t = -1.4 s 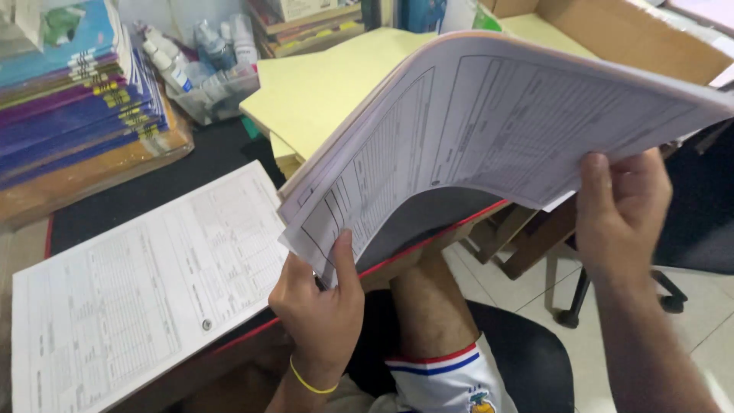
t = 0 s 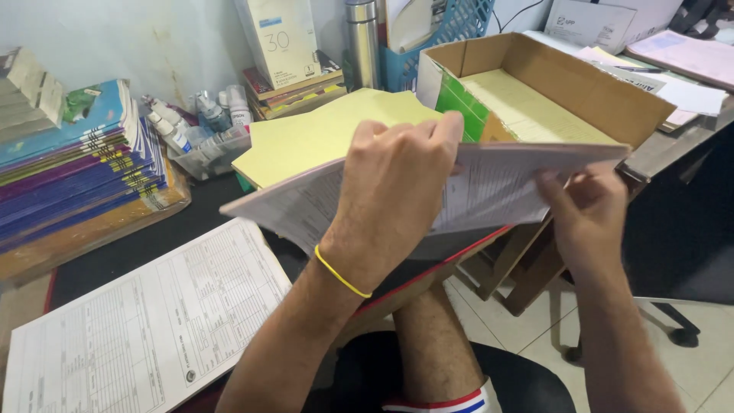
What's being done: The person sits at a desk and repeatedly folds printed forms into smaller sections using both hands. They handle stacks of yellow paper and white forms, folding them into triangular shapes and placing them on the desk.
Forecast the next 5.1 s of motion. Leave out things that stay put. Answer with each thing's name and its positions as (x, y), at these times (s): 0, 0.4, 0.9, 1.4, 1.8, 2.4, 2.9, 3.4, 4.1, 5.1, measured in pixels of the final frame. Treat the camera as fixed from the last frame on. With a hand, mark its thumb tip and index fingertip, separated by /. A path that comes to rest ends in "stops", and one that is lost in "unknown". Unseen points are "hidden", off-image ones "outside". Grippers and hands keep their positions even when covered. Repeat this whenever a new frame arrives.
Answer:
bundle of printed forms with yellow back: (453, 189) (478, 120) (455, 117) (468, 121) (459, 124) (478, 121) (596, 311) (586, 314) (574, 265) (417, 191)
left hand: (448, 155)/(443, 156) (406, 86)/(378, 107) (419, 121)/(370, 109) (412, 115)/(383, 115) (413, 124)/(363, 111) (419, 127)/(397, 134) (503, 320)/(504, 333) outside/(523, 331) (396, 303)/(382, 306) (331, 223)/(266, 193)
right hand: (540, 174)/(542, 161) (547, 115)/(549, 97) (497, 140)/(525, 119) (526, 140)/(532, 114) (512, 137)/(522, 117) (527, 141)/(529, 117) (707, 290)/(716, 261) (655, 344)/(648, 303) (672, 223)/(668, 179) (504, 199)/(525, 172)

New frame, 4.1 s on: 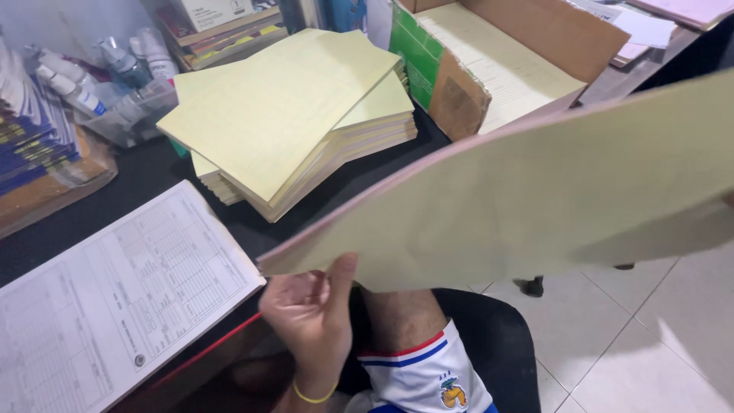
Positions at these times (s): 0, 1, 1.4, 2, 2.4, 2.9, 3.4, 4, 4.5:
bundle of printed forms with yellow back: (528, 201) (362, 133) (361, 127) (359, 128) (364, 132) (359, 126) (364, 124) (310, 61) (266, 46)
left hand: (349, 259)/(334, 263) (265, 177)/(174, 147) (263, 157)/(111, 116) (236, 146)/(133, 83) (241, 184)/(199, 147) (224, 175)/(225, 166) (228, 170)/(229, 164) (147, 108)/(118, 147) (138, 64)/(134, 61)
right hand: (624, 148)/(622, 102) (458, 137)/(479, 106) (456, 138)/(483, 95) (463, 139)/(480, 102) (464, 137)/(473, 108) (471, 139)/(475, 105) (466, 141)/(472, 110) (437, 28)/(442, 13) (365, 13)/outside

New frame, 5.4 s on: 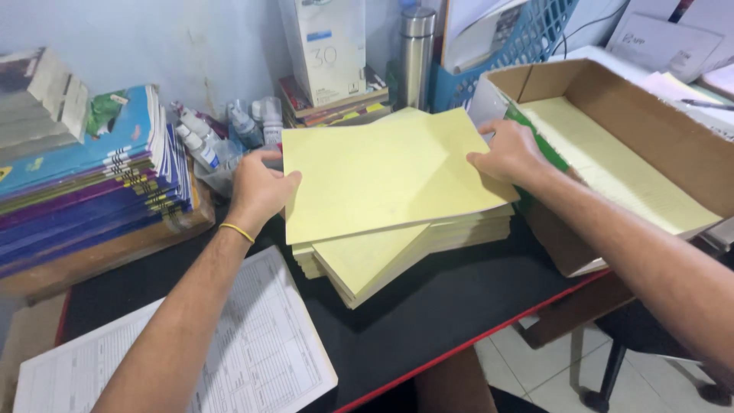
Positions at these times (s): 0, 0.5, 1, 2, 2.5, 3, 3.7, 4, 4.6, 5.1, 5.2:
left hand: (299, 175)/(281, 159) (297, 171)/(283, 155) (297, 174)/(282, 156) (294, 182)/(283, 163) (295, 179)/(285, 165) (321, 168)/(326, 161) (389, 222)/(379, 204) (392, 217)/(380, 203) (302, 360)/(300, 331) outside outside
right hand: (467, 162)/(478, 138) (472, 158)/(484, 137) (459, 220)/(462, 139) (471, 227)/(454, 175) (468, 226)/(458, 177) (465, 237)/(467, 188) (444, 205)/(448, 168) (446, 188)/(451, 182) outside/(219, 401) outside outside

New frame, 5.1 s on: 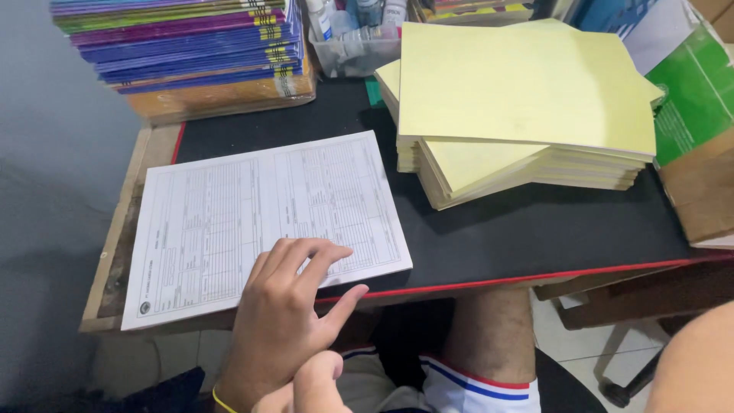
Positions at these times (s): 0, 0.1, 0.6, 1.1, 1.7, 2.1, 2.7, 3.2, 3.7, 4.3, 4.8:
left hand: (360, 286)/(348, 257) (360, 291)/(348, 262) (360, 289)/(341, 268) (357, 290)/(338, 266) (376, 290)/(333, 265) (368, 288)/(341, 254) (340, 252)/(334, 255) (323, 243)/(313, 272) (318, 240)/(312, 272) (318, 242)/(308, 272) (314, 238)/(305, 269)
right hand: (298, 394)/(287, 387) (345, 365)/(334, 362) (419, 361)/(436, 359) (381, 331)/(415, 338) (392, 280)/(381, 258) (397, 265)/(392, 262) (397, 240)/(398, 282) (363, 236)/(376, 217) (384, 231)/(389, 224) (370, 226)/(399, 205) (384, 233)/(394, 224)

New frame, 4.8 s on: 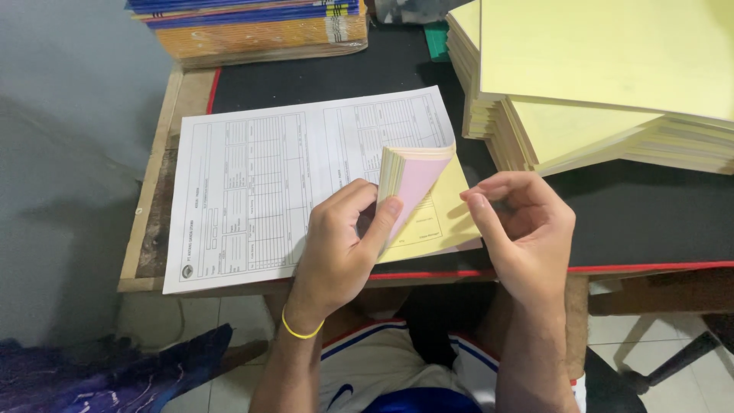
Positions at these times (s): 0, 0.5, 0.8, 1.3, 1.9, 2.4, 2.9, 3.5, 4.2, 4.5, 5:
left hand: (394, 196)/(379, 232) (394, 198)/(367, 230) (393, 200)/(363, 231) (390, 195)/(358, 230) (389, 198)/(355, 230) (441, 246)/(424, 207) (433, 225)/(406, 172) (389, 239)/(398, 159) (400, 234)/(414, 166) (436, 244)/(410, 161) (389, 213)/(429, 175)
right hand: (471, 196)/(481, 186) (437, 183)/(463, 168) (458, 239)/(479, 194) (447, 225)/(460, 196) (448, 208)/(445, 197) (480, 214)/(492, 153) (472, 217)/(459, 172) (474, 221)/(481, 173) (466, 221)/(473, 175) (456, 218)/(476, 177) (467, 223)/(481, 178)

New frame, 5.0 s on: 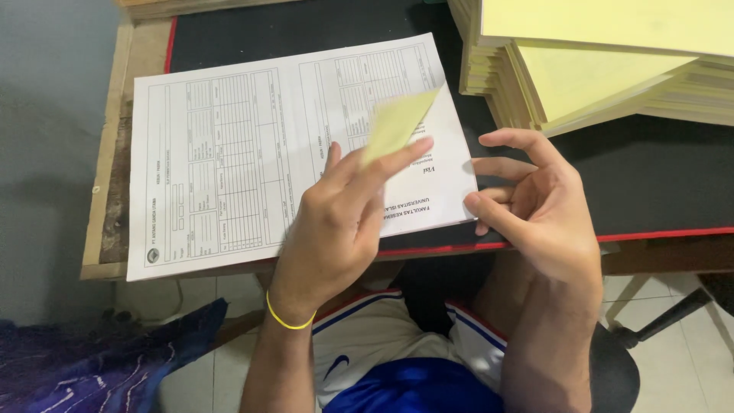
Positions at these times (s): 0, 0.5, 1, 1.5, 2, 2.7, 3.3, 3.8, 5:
left hand: (377, 190)/(423, 144) (402, 197)/(408, 143) (434, 219)/(408, 145) (436, 220)/(411, 152) (433, 213)/(415, 150) (371, 184)/(418, 147) (377, 174)/(384, 120) (435, 214)/(413, 158) (403, 184)/(396, 166)
right hand: (468, 198)/(485, 144) (470, 191)/(462, 149) (467, 186)/(456, 188) (466, 195)/(477, 157) (481, 202)/(484, 149) (474, 204)/(487, 148) (467, 200)/(478, 144) (456, 198)/(478, 147) (465, 186)/(483, 211)

